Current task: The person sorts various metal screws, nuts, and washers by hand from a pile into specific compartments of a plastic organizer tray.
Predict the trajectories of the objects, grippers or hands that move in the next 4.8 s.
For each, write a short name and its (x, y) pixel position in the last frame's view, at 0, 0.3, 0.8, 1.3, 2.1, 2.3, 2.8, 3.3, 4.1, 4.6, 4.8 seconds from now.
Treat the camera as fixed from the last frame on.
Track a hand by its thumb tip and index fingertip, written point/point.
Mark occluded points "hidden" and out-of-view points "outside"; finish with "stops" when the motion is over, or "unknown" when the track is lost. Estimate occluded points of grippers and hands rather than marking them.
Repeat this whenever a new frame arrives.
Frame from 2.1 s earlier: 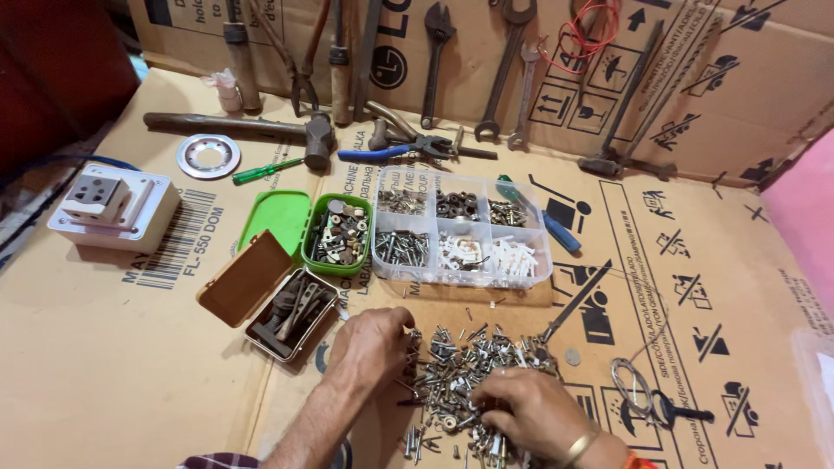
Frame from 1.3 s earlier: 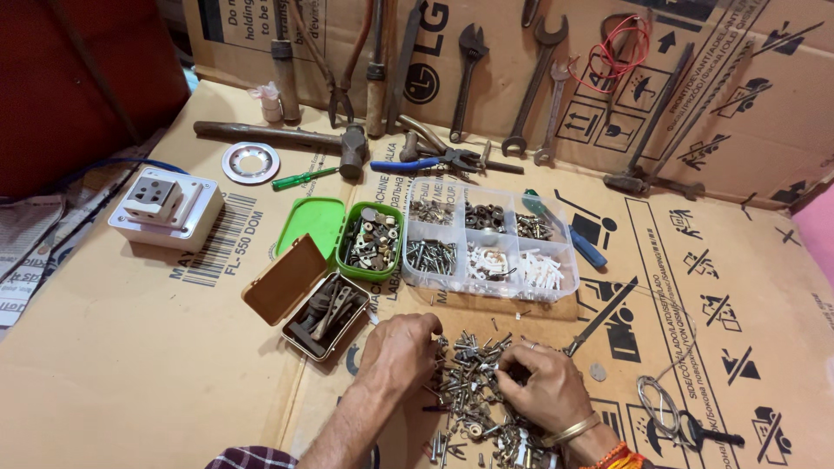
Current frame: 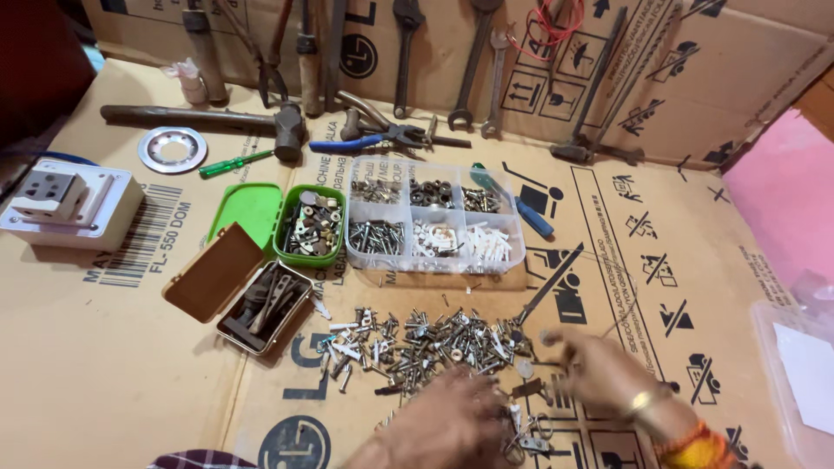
pile of mixed screws, nuts and washers: (443, 358) (450, 350) (433, 335) stops
small metal washer: hidden hidden hidden hidden (455, 322) (442, 290) (336, 222) hidden hidden hidden hidden
white plastic wall plug: hidden hidden hidden hidden hidden hidden hidden (430, 315) (510, 247) hidden hidden
left hand: (488, 455)/(492, 426) outside/(475, 466) (440, 386)/(440, 344) (428, 380)/(420, 317) (425, 380)/(412, 310) (424, 377)/(411, 308) (421, 377)/(411, 304) (412, 383)/(406, 303) (416, 378)/(406, 300) (405, 355)/(397, 297) (399, 348)/(394, 297)
right hand: (548, 392)/(549, 342) (518, 419)/(522, 365) (470, 324)/(481, 294) (462, 354)/(464, 329) (457, 330)/(456, 318) (445, 301)/(447, 291) (340, 234)/(335, 212) (438, 319)/(442, 307) (514, 248)/(518, 240) (480, 306)/(481, 294) (472, 332)/(473, 324)

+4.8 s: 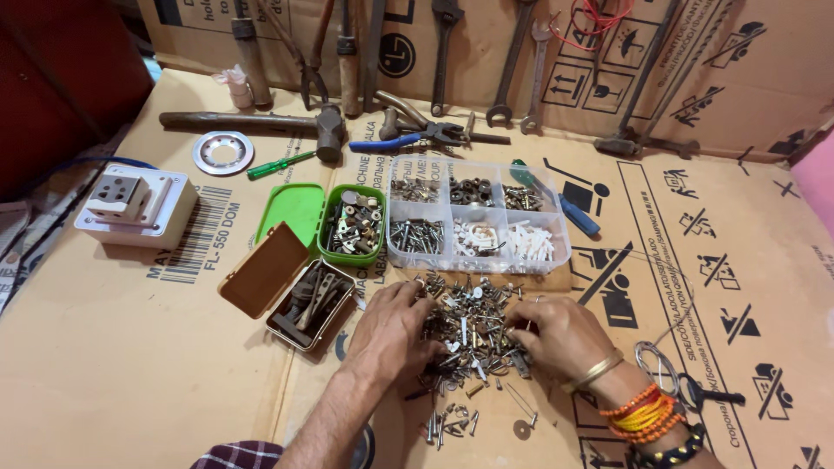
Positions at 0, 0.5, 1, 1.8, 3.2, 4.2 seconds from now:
white plastic wall plug: hidden hidden (468, 326) (545, 257) hidden hidden
small silver screw: hidden hidden hidden hidden (486, 289) (513, 267)
left hand: (436, 350)/(431, 298) (416, 312)/(430, 297) (431, 318)/(437, 310) (427, 323)/(437, 312) (428, 330)/(430, 323) (429, 334)/(429, 324)
right hand: (511, 335)/(511, 327) (508, 324)/(505, 311) (470, 327)/(472, 319) (548, 263)/(547, 259) (491, 294)/(487, 283) (525, 266)/(518, 259)

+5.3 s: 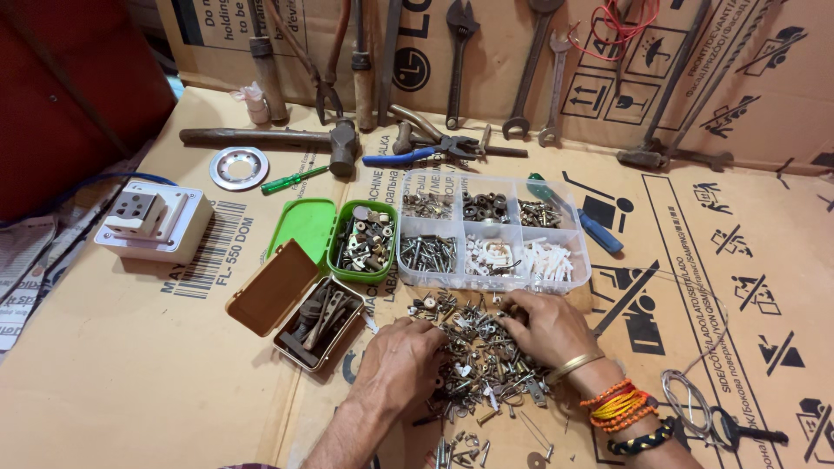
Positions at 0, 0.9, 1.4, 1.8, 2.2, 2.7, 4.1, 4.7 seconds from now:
small brass fastener: (499, 309) (558, 214) (559, 210) hidden hidden hidden hidden hidden
small metal fastener: hidden hidden hidden hidden hidden hidden (487, 350) (519, 340)
right hand: (504, 319)/(508, 304) (557, 220)/(562, 210) (564, 215)/(566, 201) (574, 316)/(578, 308) (533, 323)/(543, 316) (543, 313)/(541, 306) (501, 376)/(489, 340) (523, 344)/(524, 338)

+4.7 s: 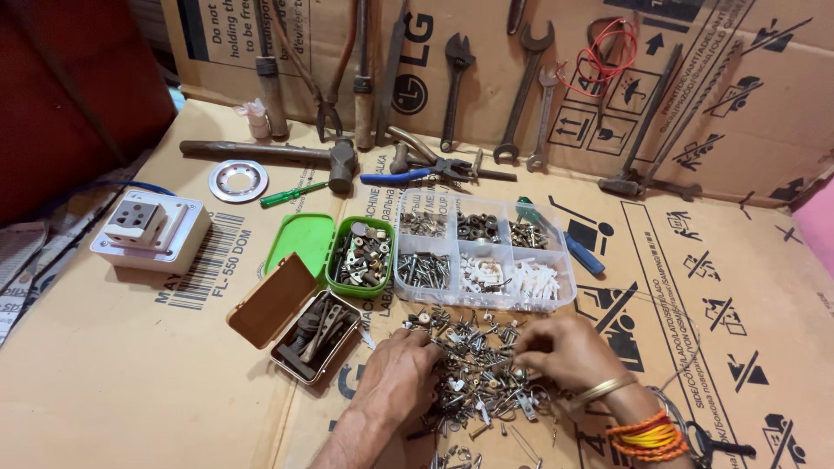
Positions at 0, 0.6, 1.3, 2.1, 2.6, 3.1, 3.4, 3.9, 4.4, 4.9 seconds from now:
small metal fastener: (515, 356) (559, 237) hidden hidden hidden hidden hidden hidden hidden hidden
small metal screw: hidden hidden hidden (524, 326) (452, 241) hidden hidden hidden hidden hidden
tiny metal screw: hidden hidden hidden hidden hidden hidden hidden (511, 344) (511, 339) (468, 249)
left hand: (434, 375)/(434, 363) (429, 380)/(435, 360) (423, 380)/(436, 352) (425, 384)/(430, 366) (421, 378)/(431, 363) (425, 381)/(428, 368) (426, 341)/(434, 296) (473, 363)/(441, 288) (473, 396)/(487, 357) (439, 350)/(420, 289)
right hand: (519, 360)/(519, 354) (561, 238)/(564, 235) (592, 344)/(591, 334) (532, 330)/(531, 322) (451, 246)/(457, 236) (558, 344)/(563, 337) (542, 338)/(544, 326) (516, 346)/(512, 337) (517, 343)/(515, 336) (472, 256)/(469, 245)

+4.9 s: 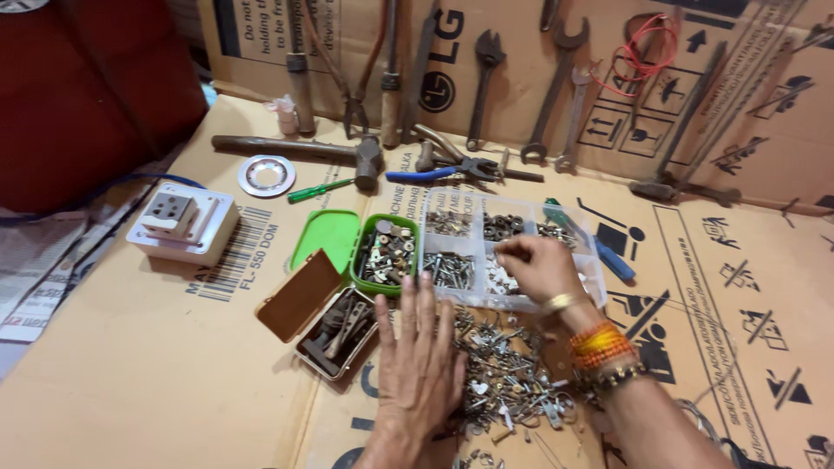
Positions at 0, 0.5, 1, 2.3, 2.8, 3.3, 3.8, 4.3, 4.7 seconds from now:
tiny metal screw: (496, 251) (450, 210) hidden hidden hidden hidden hidden hidden hidden
tiny metal screw: hidden hidden hidden (525, 315) (518, 302) (464, 216) hidden hidden hidden
steel screw: hidden hidden hidden hidden hidden hidden hidden (503, 354) (523, 335)
left hand: (465, 353)/(448, 291) (466, 349)/(444, 295) (458, 361)/(436, 305) (464, 365)/(446, 310) (463, 362)/(444, 310) (464, 362)/(445, 304) (462, 375)/(442, 322) stops
right hand: (501, 259)/(498, 247) (453, 215)/(452, 208) (543, 352)/(541, 341) (537, 318)/(521, 311) (524, 307)/(514, 300) (466, 223)/(467, 217) (551, 354)/(552, 347) (504, 358)/(511, 344) (530, 338)/(525, 335)

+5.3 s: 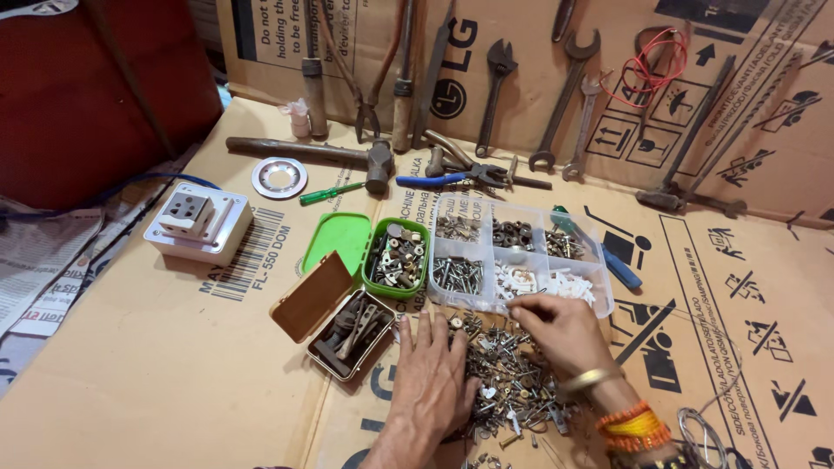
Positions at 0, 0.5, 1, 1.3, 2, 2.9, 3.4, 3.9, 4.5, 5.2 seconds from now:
steel screw: (508, 307) (490, 277) hidden hidden hidden hidden hidden hidden hidden hidden
steel screw: hidden hidden hidden (504, 350) (494, 335) (465, 286) hidden hidden hidden hidden
small dark metal fastener: hidden hidden hidden hidden hidden hidden hidden (499, 355) (516, 330) (571, 280)
right hand: (519, 316)/(513, 308) (494, 283)/(494, 273) (517, 357)/(513, 337) (511, 357)/(511, 346) (498, 343)/(496, 326) (470, 296)/(469, 283) (516, 355)/(516, 342) (500, 360)/(502, 353) (522, 341)/(521, 322) (572, 290)/(565, 285)

